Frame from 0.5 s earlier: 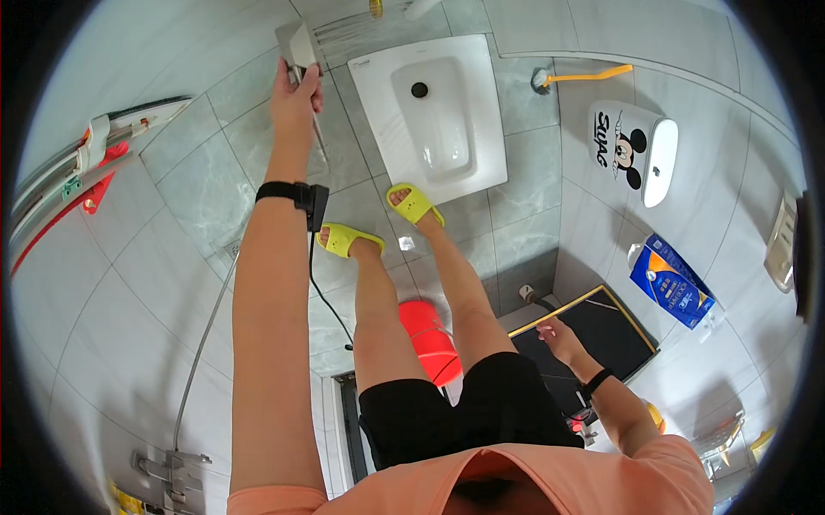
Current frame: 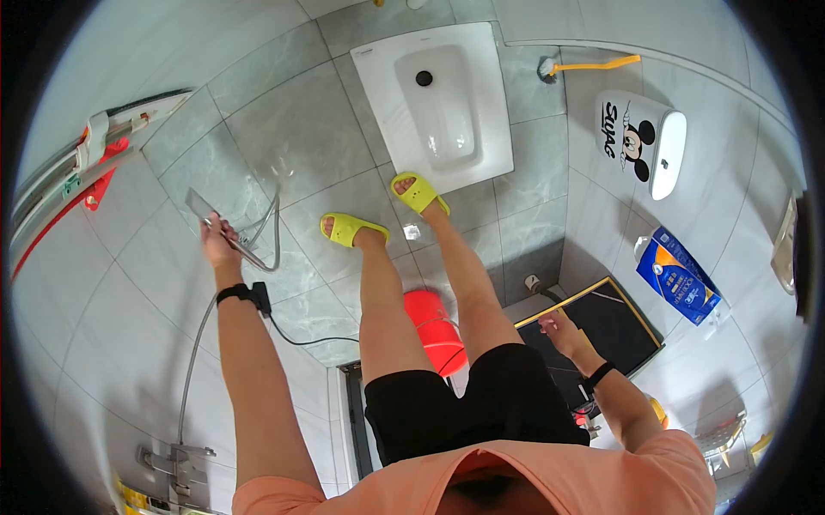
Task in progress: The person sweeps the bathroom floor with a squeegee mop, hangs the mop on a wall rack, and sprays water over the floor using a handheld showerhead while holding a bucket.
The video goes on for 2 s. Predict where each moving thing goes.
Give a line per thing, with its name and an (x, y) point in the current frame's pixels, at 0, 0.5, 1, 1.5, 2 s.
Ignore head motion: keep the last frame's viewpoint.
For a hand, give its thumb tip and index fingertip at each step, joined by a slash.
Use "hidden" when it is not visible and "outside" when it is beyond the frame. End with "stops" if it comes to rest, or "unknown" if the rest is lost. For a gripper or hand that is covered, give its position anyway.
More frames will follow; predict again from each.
silver handheld showerhead: (209, 216) (276, 203) (285, 210) (386, 245) (533, 295)
left hand: (217, 207)/(216, 209) (282, 201)/(282, 202) (292, 205)/(290, 204) (385, 262)/(359, 224) (519, 301)/(538, 270)
right hand: (545, 321)/(542, 317) (546, 319)/(543, 314) (540, 321)/(538, 317) (522, 353)/(519, 347) (524, 372)/(522, 367)

